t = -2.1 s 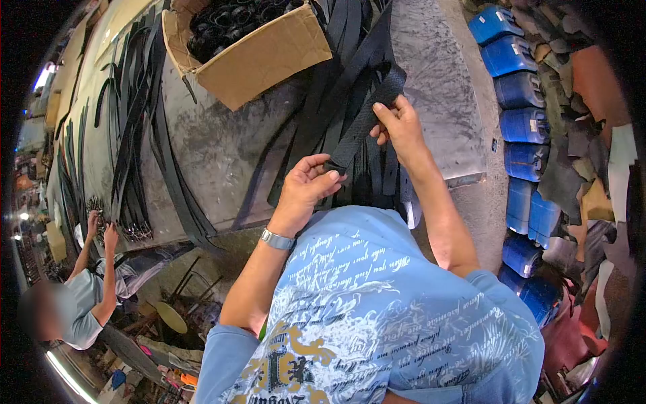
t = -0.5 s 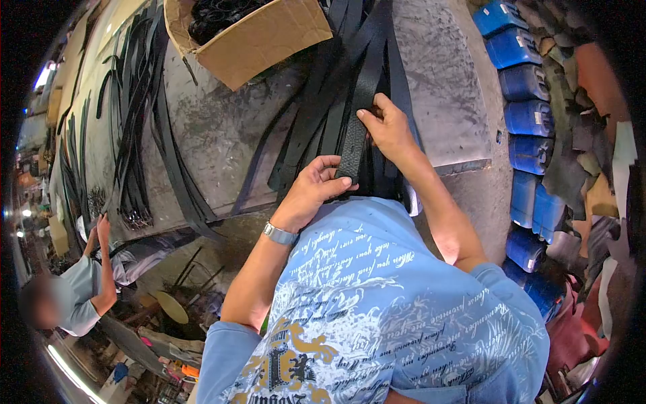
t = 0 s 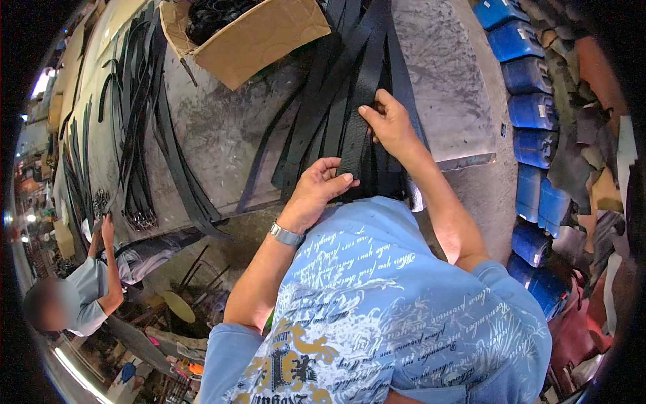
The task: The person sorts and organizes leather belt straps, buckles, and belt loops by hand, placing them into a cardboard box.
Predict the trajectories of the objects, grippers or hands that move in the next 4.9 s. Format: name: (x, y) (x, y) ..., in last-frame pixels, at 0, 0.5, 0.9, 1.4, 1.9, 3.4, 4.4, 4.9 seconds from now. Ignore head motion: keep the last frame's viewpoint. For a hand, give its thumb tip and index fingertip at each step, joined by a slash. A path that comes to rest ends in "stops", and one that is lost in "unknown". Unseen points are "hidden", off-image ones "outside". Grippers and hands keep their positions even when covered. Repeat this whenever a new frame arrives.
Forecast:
black textured leather belt strap: (369, 71) (369, 70) (368, 66) (338, 93) (335, 51) (110, 305) (159, 122) (151, 84)
black leather belt strap: hidden hidden hidden hidden hidden (106, 212) (192, 122) (169, 70)
left hand: (348, 175)/(343, 162) (355, 161)/(345, 134) (348, 152)/(340, 130) (296, 197)/(295, 174) (241, 270)/(238, 260) (255, 284)/(252, 276) (190, 210)/(180, 207) (199, 146)/(185, 136)
right hand: (360, 109)/(367, 111) (357, 117)/(358, 115) (352, 125)/(352, 123) (356, 58)/(352, 57) (406, 5)/(400, 5) unknown

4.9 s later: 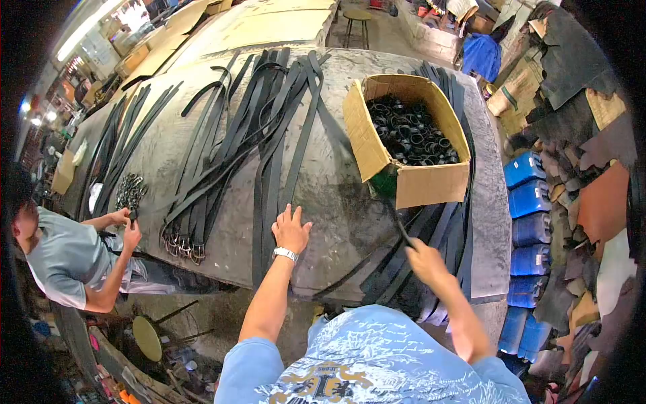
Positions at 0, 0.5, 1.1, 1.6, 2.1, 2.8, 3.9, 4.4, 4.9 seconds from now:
black leather belt strap: (348, 151) (375, 201) (370, 228) (366, 185) (487, 216) (481, 215) (481, 215) hidden hidden
black leather belt strap: hidden hidden hidden hidden hidden hidden (511, 256) (550, 245) (510, 240)
left hand: (309, 225)/(299, 208) (320, 229)/(309, 214) (374, 200)/(379, 196) (455, 117)/(434, 94) (575, 138)/(573, 113) (462, 279)/(455, 276) (494, 252)/(493, 252) (551, 154)/(546, 152) (495, 211)/(493, 200)
right hand: (410, 248)/(410, 240) (432, 316)/(434, 306) (442, 326)/(442, 323) (436, 362)/(435, 360) (484, 308)/(487, 299) (484, 296)/(488, 287) (448, 372)/(452, 372) (447, 388)/(451, 387) (472, 323)/(476, 317)

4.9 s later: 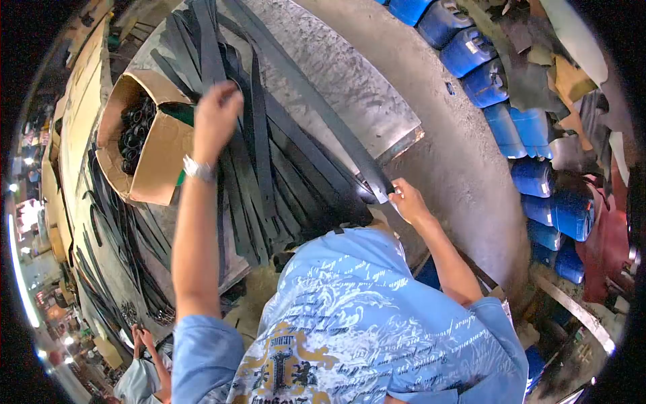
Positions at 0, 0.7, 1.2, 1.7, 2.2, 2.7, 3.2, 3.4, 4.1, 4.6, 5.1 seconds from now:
black leather belt strap: (305, 89) (292, 103) stops
black leather belt strap: hidden hidden hidden (299, 144) (297, 145) (316, 159) (322, 68) (316, 89) (328, 86) (326, 84) (345, 112)
left hand: (240, 94)/(232, 84) (325, 193)/(325, 189) (286, 195)/(267, 182) (288, 199)/(283, 197) (313, 186)/(313, 188) (295, 143)/(296, 136) outside (258, 11)/(245, 20) (332, 93)/(330, 99) (323, 161)/(318, 152) (350, 97)/(330, 91)
right hand: (391, 196)/(393, 184) (344, 185)/(347, 178) (351, 197)/(352, 178) (305, 209)/(308, 196) (341, 220)/(345, 209) (452, 293)/(459, 285) (425, 251)/(424, 244) (377, 167)/(373, 154) (393, 185)/(397, 166) (390, 173)/(391, 155) (401, 191)/(405, 175)

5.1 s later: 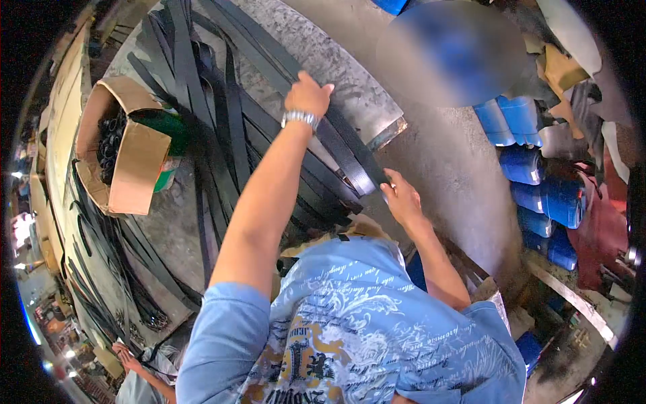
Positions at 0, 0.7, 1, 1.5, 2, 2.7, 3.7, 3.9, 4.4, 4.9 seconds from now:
black leather belt strap: (321, 106) (317, 95) (276, 53) stops
black leather belt strap: hidden hidden (284, 147) (287, 129) (305, 116) (296, 60) (280, 64) (292, 63) (298, 74) (321, 72)
left hand: (327, 90)/(305, 84) (288, 62)/(263, 52) (284, 155)/(282, 157) (272, 112)/(271, 113) (280, 80)/(278, 68) outside (210, 163)/(205, 156) (222, 167)/(218, 159) (243, 181)/(237, 172) (247, 184)/(241, 176)
right hand: (384, 186)/(387, 169) (352, 178)/(355, 159) (331, 191)/(339, 180) (427, 266)/(433, 261) (448, 302)/(451, 297) (415, 246)/(419, 238) (381, 187)/(383, 177) (360, 156)/(363, 141) (358, 151)/(361, 139) (386, 138)/(385, 128)

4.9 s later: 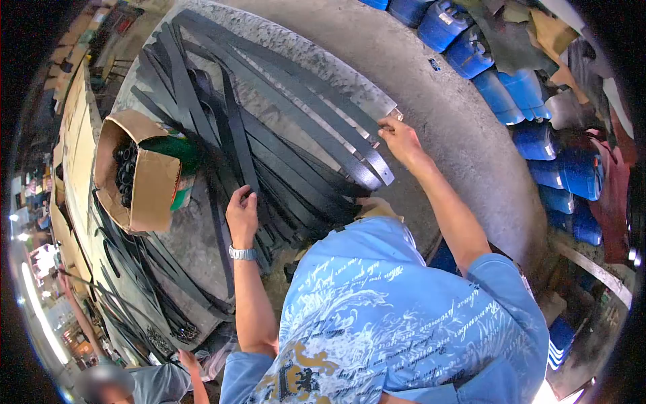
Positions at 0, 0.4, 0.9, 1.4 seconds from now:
right hand: (381, 132)/(380, 121) (381, 133)/(380, 123) (376, 150)/(371, 134) (383, 162)/(390, 134)

